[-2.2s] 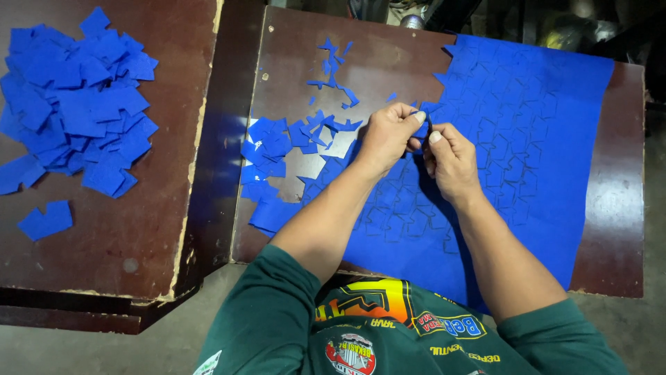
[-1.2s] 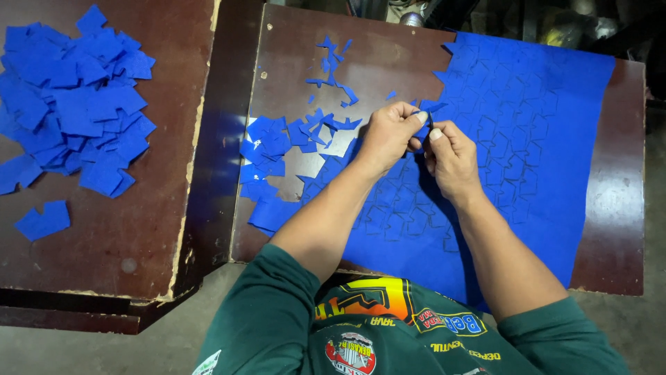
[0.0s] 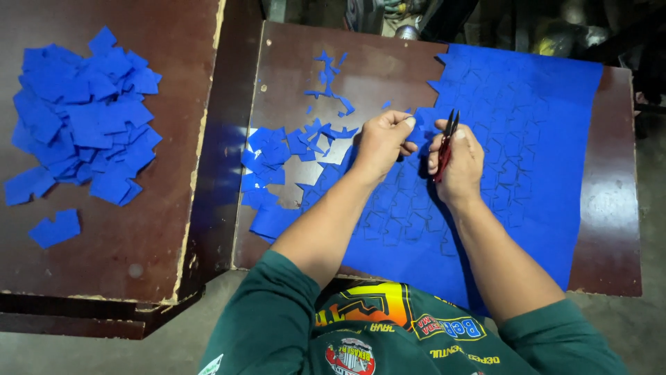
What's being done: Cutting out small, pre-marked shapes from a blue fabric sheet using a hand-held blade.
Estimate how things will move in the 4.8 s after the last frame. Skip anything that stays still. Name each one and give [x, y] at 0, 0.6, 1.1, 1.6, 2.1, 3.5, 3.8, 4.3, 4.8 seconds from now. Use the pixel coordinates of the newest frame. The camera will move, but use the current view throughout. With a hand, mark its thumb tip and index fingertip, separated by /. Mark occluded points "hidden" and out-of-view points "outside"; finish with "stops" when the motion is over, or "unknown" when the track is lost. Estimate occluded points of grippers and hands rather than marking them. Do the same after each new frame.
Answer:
blue fabric sheet with marked shapes: [484, 179] [480, 186] [478, 183] [478, 182] [477, 182] [490, 177] [498, 179] [501, 184] [514, 183]
red and black thread snips: [445, 146] [424, 146] [422, 146] [424, 145] [427, 144] [446, 146] [455, 149] [471, 157] [473, 163]
left hand: [411, 121]/[414, 123] [406, 123]/[406, 125] [409, 120]/[409, 124] [414, 123]/[413, 127] [412, 123]/[412, 127] [401, 218]/[390, 180] [360, 192]/[360, 164] [357, 196]/[347, 162] [358, 184]/[364, 176]
right hand: [458, 131]/[439, 125] [428, 141]/[416, 141] [425, 139]/[413, 145] [429, 138]/[414, 144] [435, 135]/[418, 138] [449, 141]/[441, 135] [452, 155]/[459, 147] [468, 160]/[474, 152] [468, 169]/[477, 153]

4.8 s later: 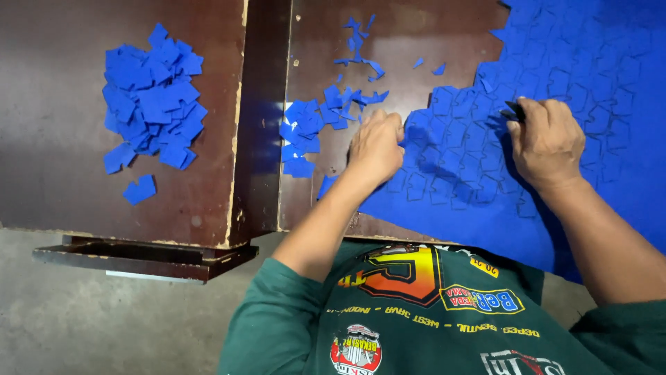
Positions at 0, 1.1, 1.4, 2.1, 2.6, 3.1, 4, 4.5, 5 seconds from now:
blue fabric sheet with marked shapes: [567, 130] [556, 135] [542, 124] [521, 114] [517, 110] [517, 108] [528, 118] [525, 116] [523, 114]
red and black thread snips: [517, 112] [443, 115] [412, 118] [406, 117] [406, 121] [402, 115] [415, 99] [412, 105] [410, 107]
left hand: [393, 148]/[398, 139] [404, 146]/[400, 142] [392, 140]/[391, 132] [389, 135]/[390, 134] [388, 127]/[388, 128] [388, 127]/[390, 125] [397, 118]/[395, 116] [395, 117]/[396, 116] [394, 117]/[391, 122]
right hand: [511, 120]/[523, 101] [443, 122]/[431, 112] [411, 122]/[408, 112] [414, 123]/[390, 123] [412, 122]/[410, 123] [408, 112]/[401, 120] [418, 105]/[422, 98] [409, 113]/[420, 106] [420, 106]/[413, 107]

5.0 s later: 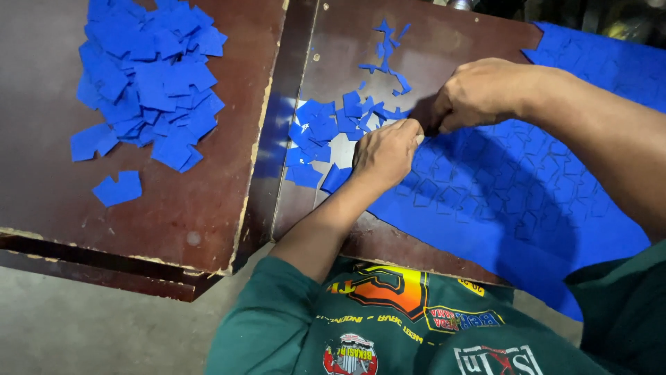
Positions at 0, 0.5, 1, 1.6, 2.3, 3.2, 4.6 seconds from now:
blue fabric sheet with marked shapes: [552, 161] [551, 151] [546, 142] [541, 140] [540, 140] [540, 135] [536, 134]
right hand: [447, 130]/[436, 128] [445, 127]/[434, 128] [440, 125]/[433, 126] [438, 129]/[435, 132] [435, 130]/[438, 133] [432, 136]/[432, 138] [430, 144]/[432, 141]

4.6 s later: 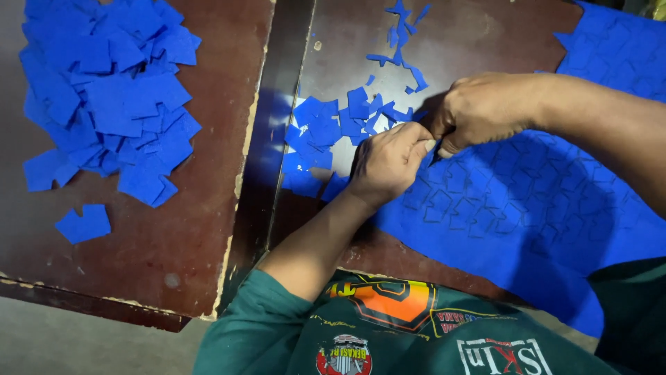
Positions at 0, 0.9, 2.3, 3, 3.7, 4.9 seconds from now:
blue fabric sheet with marked shapes: [572, 158] [564, 160] [598, 166] [612, 173] [609, 172] [566, 151]
red and black thread snips: [439, 146] [436, 149] [509, 140] [537, 149] [541, 163] [550, 154]
left hand: [429, 142]/[425, 145] [428, 140]/[422, 143] [429, 138]/[433, 127] [446, 184]/[444, 151] [437, 195]/[446, 167] [466, 211]/[471, 182]
right hand: [444, 157]/[447, 151] [443, 160]/[448, 152] [512, 148]/[513, 128] [521, 161]/[545, 123] [532, 164]/[547, 147] [527, 157]/[562, 139]

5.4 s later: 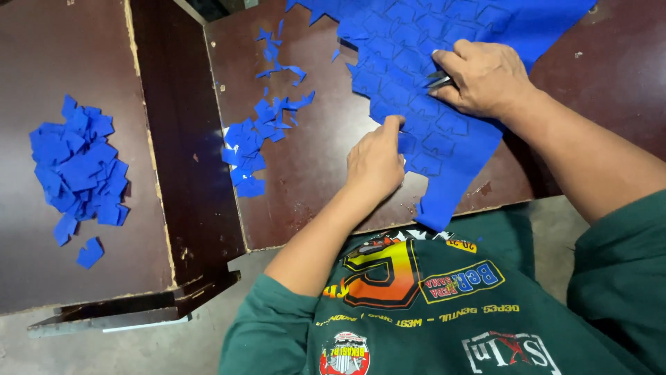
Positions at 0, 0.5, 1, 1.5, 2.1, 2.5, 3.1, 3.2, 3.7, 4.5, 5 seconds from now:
blue fabric sheet with marked shapes: [442, 57] [429, 50] [439, 51] [425, 50] [430, 59] [435, 38] [439, 45] [440, 47] [435, 51] [456, 58] [454, 54]
red and black thread snips: [442, 80] [444, 63] [448, 63] [434, 97] [449, 173] [467, 151] [482, 129] [484, 131] [499, 96] [431, 116] [421, 129]
left hand: [394, 157]/[399, 123] [403, 144]/[395, 144] [407, 144]/[404, 144] [419, 149]/[413, 152] [421, 134]/[423, 131] [420, 118]/[421, 117] [426, 137]/[421, 132] [426, 136]/[420, 133] [414, 140]/[409, 136] [385, 139]/[371, 135] [375, 144]/[373, 137]
right hand: [432, 93]/[438, 55] [435, 62]/[433, 38] [446, 62]/[442, 38] [429, 92]/[421, 70] [447, 154]/[433, 150] [467, 126]/[454, 120] [482, 113]/[475, 109] [483, 117]/[476, 111] [493, 96]/[495, 85] [428, 124]/[438, 109] [414, 136]/[421, 122]

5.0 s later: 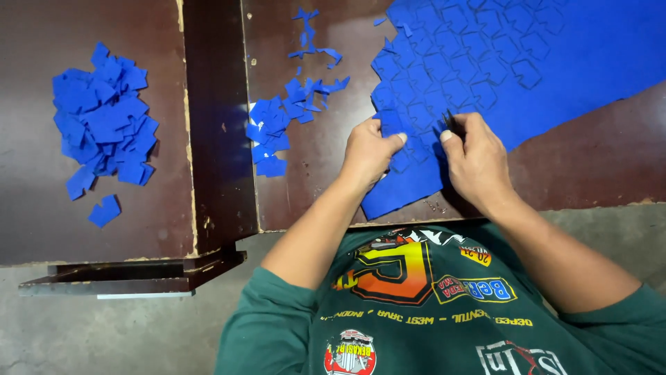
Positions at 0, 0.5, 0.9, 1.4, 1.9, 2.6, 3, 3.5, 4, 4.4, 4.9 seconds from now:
blue fabric sheet with marked shapes: [499, 57] [498, 59] [470, 52] [410, 53] [431, 39] [458, 7] [464, 6] [481, 3] [493, 5] [497, 4] [500, 4]
red and black thread snips: [454, 128] [446, 134] [481, 61] [436, 39] [468, 48] [496, 164] [486, 148] [494, 147] [503, 137] [504, 135] [510, 135]
left hand: [404, 139]/[402, 132] [406, 131]/[392, 114] [393, 126]/[394, 121] [408, 134]/[395, 139] [436, 135]/[426, 133] [498, 86]/[468, 84] [497, 72]/[477, 72] [510, 83]/[490, 90] [524, 75]/[512, 91] [529, 70]/[519, 83] [529, 75]/[521, 98]
right hand: [446, 134]/[454, 122] [441, 142]/[445, 129] [477, 74]/[496, 68] [435, 54]/[438, 30] [462, 62]/[480, 45] [502, 143]/[484, 138] [495, 126]/[478, 122] [507, 126]/[492, 122] [523, 117]/[505, 116] stops

